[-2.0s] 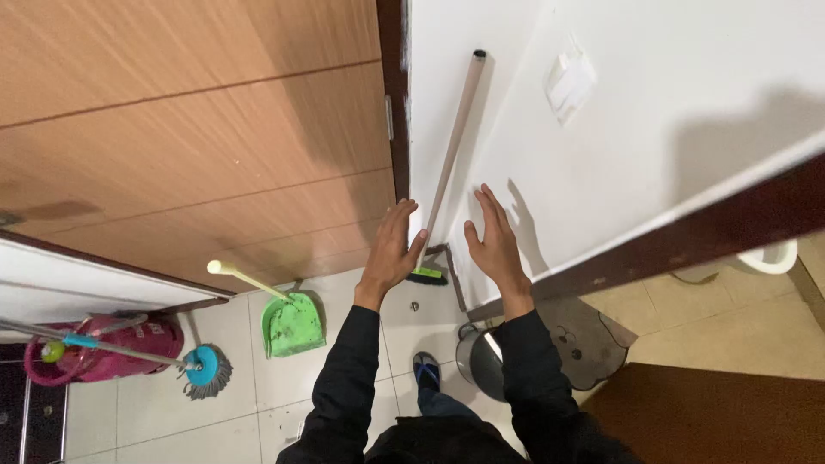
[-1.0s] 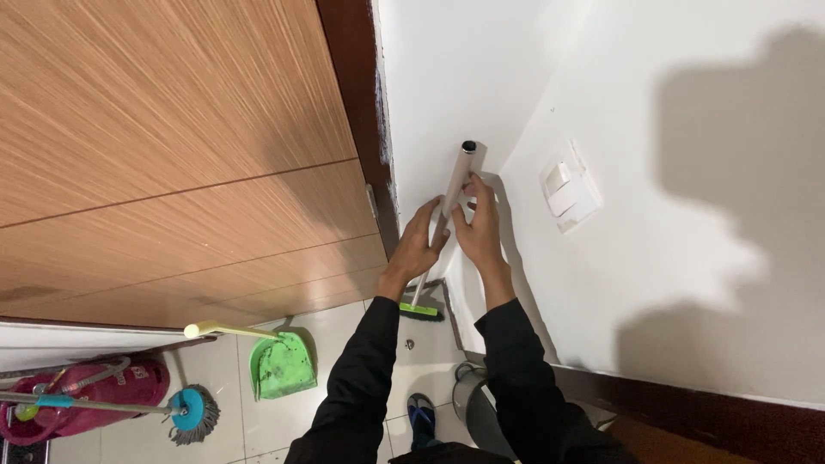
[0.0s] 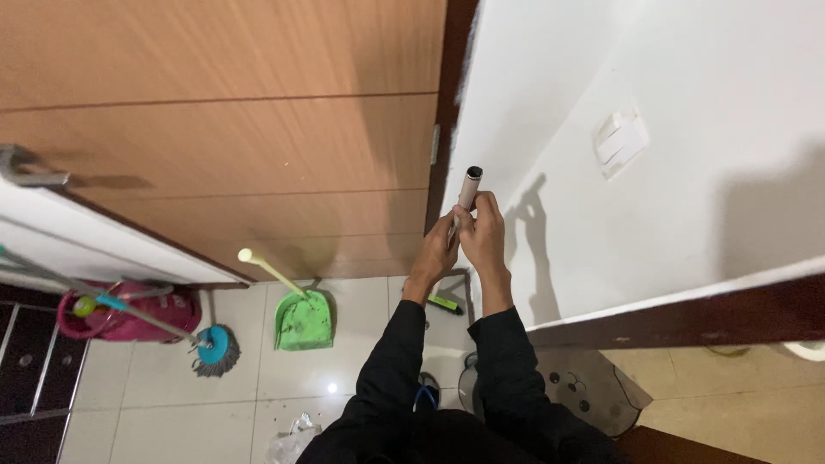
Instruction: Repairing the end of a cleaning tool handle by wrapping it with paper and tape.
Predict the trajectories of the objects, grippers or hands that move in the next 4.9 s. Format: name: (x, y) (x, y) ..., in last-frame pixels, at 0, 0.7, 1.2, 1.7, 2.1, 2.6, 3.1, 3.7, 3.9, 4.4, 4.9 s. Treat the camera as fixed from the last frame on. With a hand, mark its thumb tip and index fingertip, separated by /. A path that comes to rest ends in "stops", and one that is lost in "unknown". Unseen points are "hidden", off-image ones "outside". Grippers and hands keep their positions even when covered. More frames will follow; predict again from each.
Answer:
broom with pale handle and green head: (456, 226) (376, 306) (315, 412) outside outside outside outside outside outside outside outside
left hand: (459, 233)/(456, 210) (387, 305)/(382, 279) (342, 384)/(328, 357) (340, 441)/(325, 418) outside outside outside outside outside outside outside
right hand: (455, 206)/(466, 204) (361, 299)/(374, 286) (286, 421)/(305, 405) outside outside outside outside outside outside outside outside

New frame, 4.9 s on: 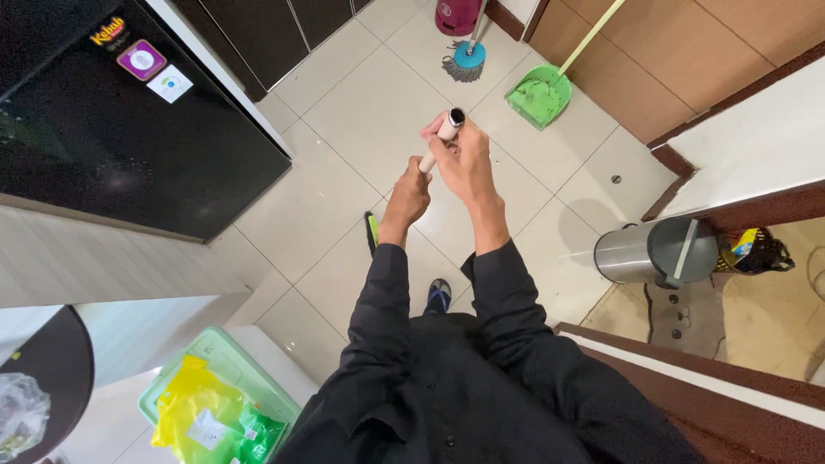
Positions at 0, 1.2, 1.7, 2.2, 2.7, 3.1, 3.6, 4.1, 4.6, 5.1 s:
broom with pale handle and green head: (427, 164) (440, 114) (373, 85) (338, 81) (339, 72) (334, 67) (330, 58) (317, 59) (332, 31) (376, 1)
left hand: (428, 174)/(424, 164) (443, 123)/(439, 122) (380, 104)/(375, 99) (350, 101)/(345, 95) (355, 95)/(354, 90) (365, 100)/(362, 85) (353, 86)/(351, 65) (334, 81)/(331, 73) (346, 54)/(343, 50) (388, 28)/(383, 26)
right hand: (436, 135)/(435, 130) (439, 77)/(443, 74) (372, 43)/(373, 37) (327, 43)/(328, 38) (317, 30)/(318, 28) (307, 41)/(298, 28) (306, 34)/(298, 21) (302, 18)/(302, 12) outside outside

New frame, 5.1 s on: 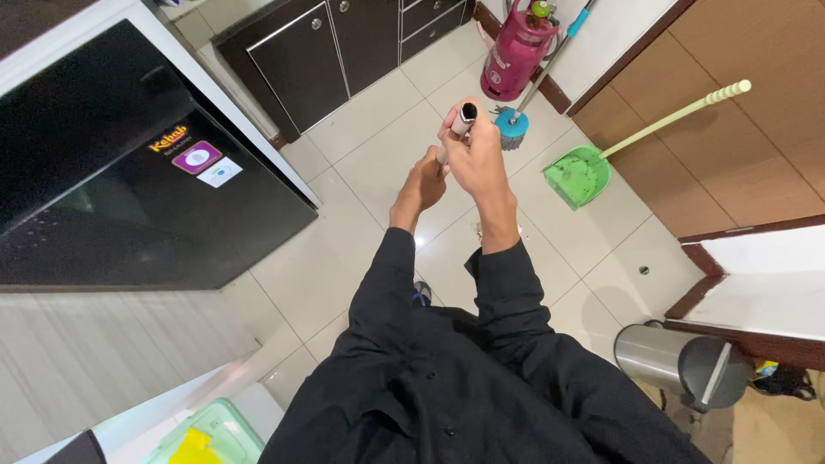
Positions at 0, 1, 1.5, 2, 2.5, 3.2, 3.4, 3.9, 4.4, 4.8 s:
broom with pale handle and green head: (443, 156) (395, 91) (354, 67) (342, 57) (362, 53) (359, 46) (343, 33) (300, 19) outside outside
left hand: (445, 165)/(439, 161) (401, 123)/(410, 106) (367, 88)/(363, 87) (352, 81)/(349, 79) (371, 78)/(372, 76) (372, 86)/(379, 70) (358, 71)/(362, 52) (322, 47)/(318, 34) (308, 25)/(304, 14) (328, 4)/outside
right hand: (450, 131)/(450, 123) (382, 60)/(384, 54) (341, 22)/(345, 15) outside/(337, 21) outside/(357, 11) outside/(341, 10) outside outside outside outside

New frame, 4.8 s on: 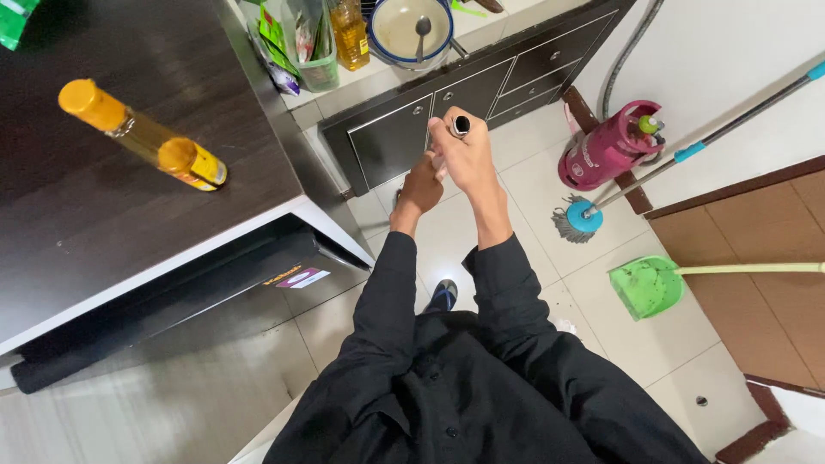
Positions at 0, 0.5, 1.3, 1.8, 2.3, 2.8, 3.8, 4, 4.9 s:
broom with pale handle and green head: (438, 159) (494, 147) (513, 139) (470, 117) (478, 112) (508, 130) (531, 144) (523, 138) (525, 149)
left hand: (443, 167)/(438, 154) (494, 159)/(487, 144) (506, 153)/(501, 141) (465, 134)/(468, 113) (475, 128)/(481, 120) (506, 149)/(515, 140) (531, 162)/(541, 153) (519, 153)/(532, 145) (519, 163)/(529, 162)
right hand: (433, 118)/(442, 140) (497, 101)/(508, 123) (525, 90)/(533, 111) (479, 69)/(485, 91) (489, 61)/(492, 84) (525, 78)/(526, 102) (552, 92)/(550, 118) (549, 83)/(544, 110) (556, 102)/(547, 122)

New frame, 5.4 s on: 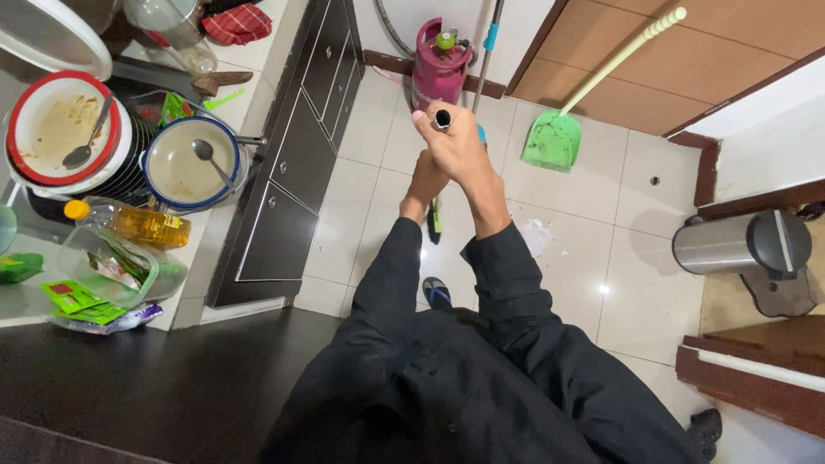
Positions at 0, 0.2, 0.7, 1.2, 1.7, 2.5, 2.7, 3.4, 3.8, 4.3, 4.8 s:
broom with pale handle and green head: (434, 152) (437, 152) (431, 152) (418, 137) (448, 108) (500, 92) (500, 89) (474, 88) (479, 95) (545, 121) (605, 140)
left hand: (454, 156)/(455, 156) (461, 158)/(458, 146) (444, 154)/(442, 164) (417, 147)/(425, 134) (455, 116)/(452, 113) (504, 109)/(500, 118) (504, 110)/(503, 117) (480, 108)/(477, 118) (478, 109)/(474, 112) (536, 129)/(537, 128) (591, 146)/(589, 147)
right hand: (416, 114)/(437, 134) (417, 119)/(440, 136) (420, 109)/(439, 134) (418, 92)/(425, 118) (452, 54)/(461, 82) (513, 28)/(520, 58) (509, 26)/(517, 56) (483, 12)/(488, 50) (513, 33)/(505, 63) (587, 71)/(577, 100) (656, 90)/(653, 121)

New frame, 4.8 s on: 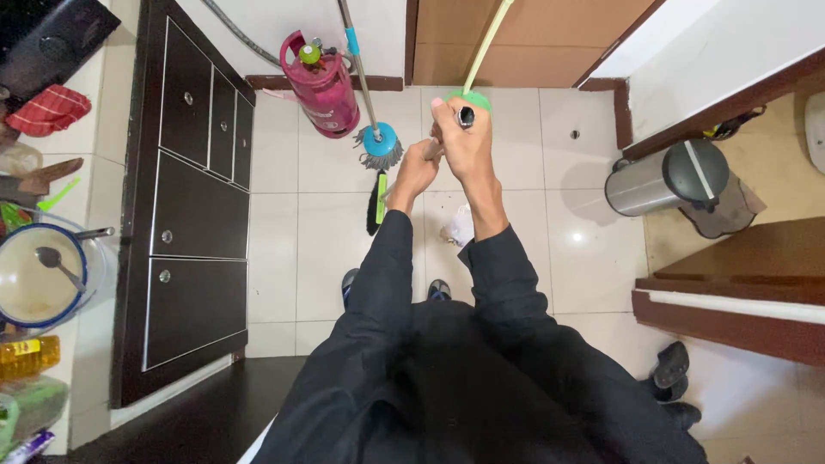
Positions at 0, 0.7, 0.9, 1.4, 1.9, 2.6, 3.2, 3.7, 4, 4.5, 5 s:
broom with pale handle and green head: (434, 150) (460, 158) (453, 165) (419, 205) (404, 235) (492, 211) (537, 197) (537, 208) (534, 233) (521, 282) (540, 260)
left hand: (440, 149)/(441, 150) (460, 157)/(463, 150) (456, 164)/(456, 157) (425, 198)/(426, 195) (410, 227)/(411, 225) (484, 203)/(485, 199) (523, 180)/(521, 182) (523, 192)/(519, 188) (520, 212)/(512, 206) (503, 258)/(497, 252) (519, 242)/(517, 236)
right hand: (437, 102)/(448, 133) (464, 118)/(471, 144) (457, 127)/(462, 154) (409, 174)/(423, 200) (392, 209)/(408, 230) (501, 183)/(519, 203) (556, 179)/(574, 196) (553, 194)/(569, 208) (554, 224)/(569, 240) (544, 285)/(570, 293) (567, 258)/(591, 268)

